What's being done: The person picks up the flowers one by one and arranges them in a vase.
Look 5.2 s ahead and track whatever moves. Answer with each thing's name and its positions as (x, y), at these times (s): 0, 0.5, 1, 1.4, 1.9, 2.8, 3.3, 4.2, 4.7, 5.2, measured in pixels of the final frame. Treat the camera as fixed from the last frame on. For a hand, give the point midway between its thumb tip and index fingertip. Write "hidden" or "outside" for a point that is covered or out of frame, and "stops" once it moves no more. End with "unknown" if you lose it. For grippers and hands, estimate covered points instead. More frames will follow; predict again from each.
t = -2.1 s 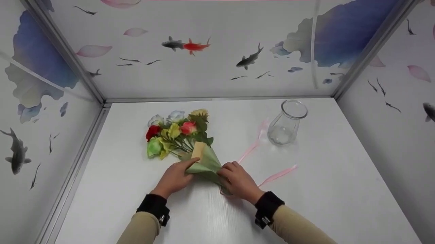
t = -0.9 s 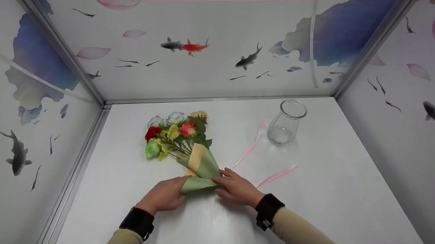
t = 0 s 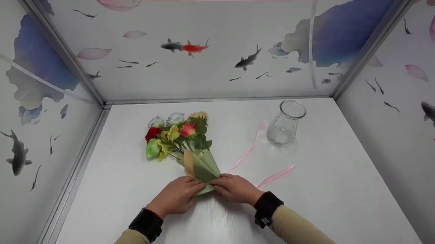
green and tan wrapping paper: (202, 171) (206, 163) (212, 163) (214, 165) (213, 167) (214, 168) (213, 169) (216, 166) stops
left hand: (206, 190) (206, 190) (204, 194) (196, 196) (193, 201) (200, 166) (203, 170) (214, 181) (217, 180) (202, 184)
right hand: (216, 185) (225, 169) (236, 163) (241, 165) (240, 168) (236, 173) (233, 174) (230, 161) (227, 161) (254, 164)

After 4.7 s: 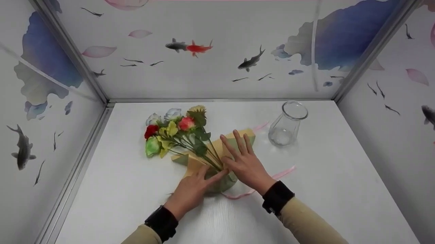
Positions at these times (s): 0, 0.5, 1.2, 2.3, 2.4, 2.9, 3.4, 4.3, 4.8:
left hand: (218, 179) (203, 182) (200, 193) (189, 195) (189, 196) (186, 204) (200, 208) (201, 195) (196, 186)
right hand: (229, 160) (255, 163) (267, 191) (248, 191) (246, 188) (243, 184) (243, 181) (246, 182) (244, 190)

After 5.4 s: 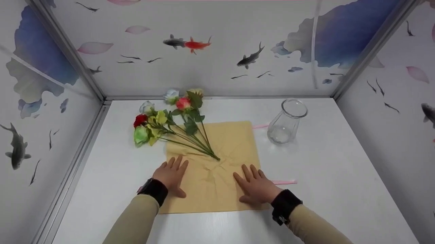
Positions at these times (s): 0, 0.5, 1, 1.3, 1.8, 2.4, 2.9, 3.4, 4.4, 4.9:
green and tan wrapping paper: (211, 166) (212, 166) (211, 167) (211, 168) (209, 168) (205, 169) (201, 169) stops
clear glass vase: (286, 123) (286, 123) (286, 123) (286, 123) (286, 123) (286, 123) (287, 123) (284, 126) (260, 138) (256, 142)
right hand: (240, 186) (239, 187) (240, 188) (239, 189) (260, 167) (299, 133) (296, 122) (290, 122) (262, 137) (258, 141)

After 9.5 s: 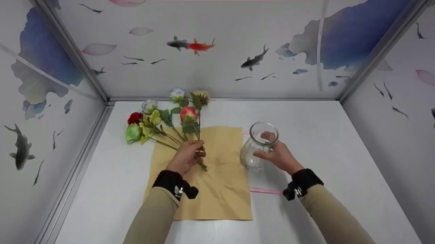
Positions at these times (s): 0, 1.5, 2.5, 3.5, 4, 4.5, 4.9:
coral pink rose with leafy stem: (192, 131) (196, 113) (219, 90) (236, 88) (247, 94) (252, 99) (257, 102)
left hand: (207, 143) (223, 140) (245, 126) (254, 122) (257, 127) (259, 132) (259, 132)

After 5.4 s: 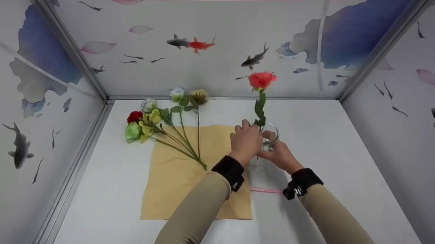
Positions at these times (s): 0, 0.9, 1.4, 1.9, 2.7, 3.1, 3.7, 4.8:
coral pink rose with leafy stem: (260, 113) (269, 123) stops
pale yellow sunflower with thin stem: (198, 119) (198, 119) (198, 119) (198, 119) (198, 119) (198, 118) (202, 118) (210, 127)
left hand: (260, 132) (254, 130) (232, 130) (217, 134) (211, 144) (210, 151) (208, 143) (216, 142)

